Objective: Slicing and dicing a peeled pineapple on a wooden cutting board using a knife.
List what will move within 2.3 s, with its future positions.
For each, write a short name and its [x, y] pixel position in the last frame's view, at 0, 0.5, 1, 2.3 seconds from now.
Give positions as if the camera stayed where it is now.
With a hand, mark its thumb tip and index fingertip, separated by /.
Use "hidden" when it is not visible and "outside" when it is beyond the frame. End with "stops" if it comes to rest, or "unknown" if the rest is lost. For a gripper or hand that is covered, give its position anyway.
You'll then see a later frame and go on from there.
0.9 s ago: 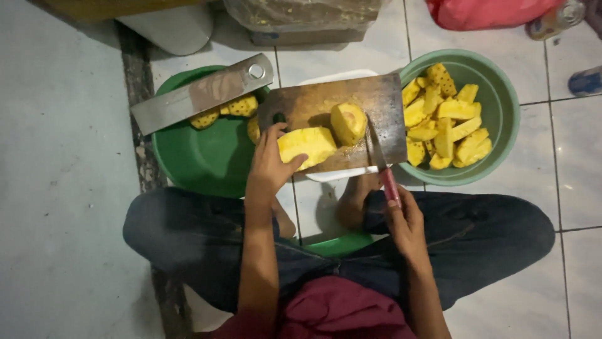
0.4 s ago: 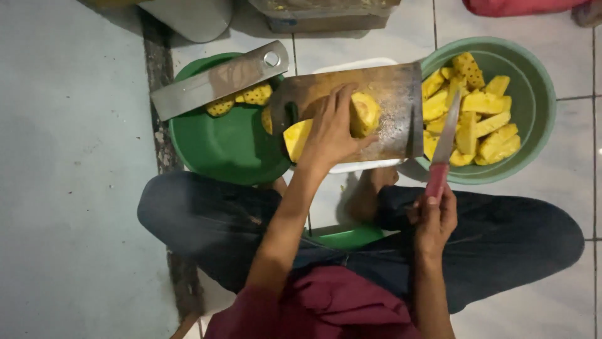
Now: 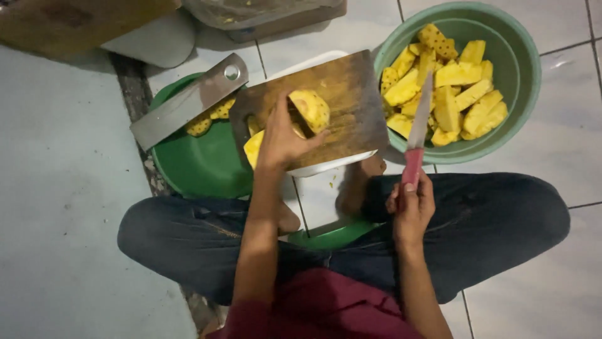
knife with pink handle: [417, 139] [413, 133] [408, 128] [390, 116]
peeled pineapple half with dark eyes: [309, 111] [328, 83] [339, 104] [367, 108]
left hand: [326, 138]/[292, 91] [353, 99]/[307, 65] [366, 127]/[324, 96] [365, 146]/[354, 98]
right hand: [412, 183]/[417, 167] [411, 180]/[416, 162] [407, 173]/[409, 155] [388, 148]/[394, 125]

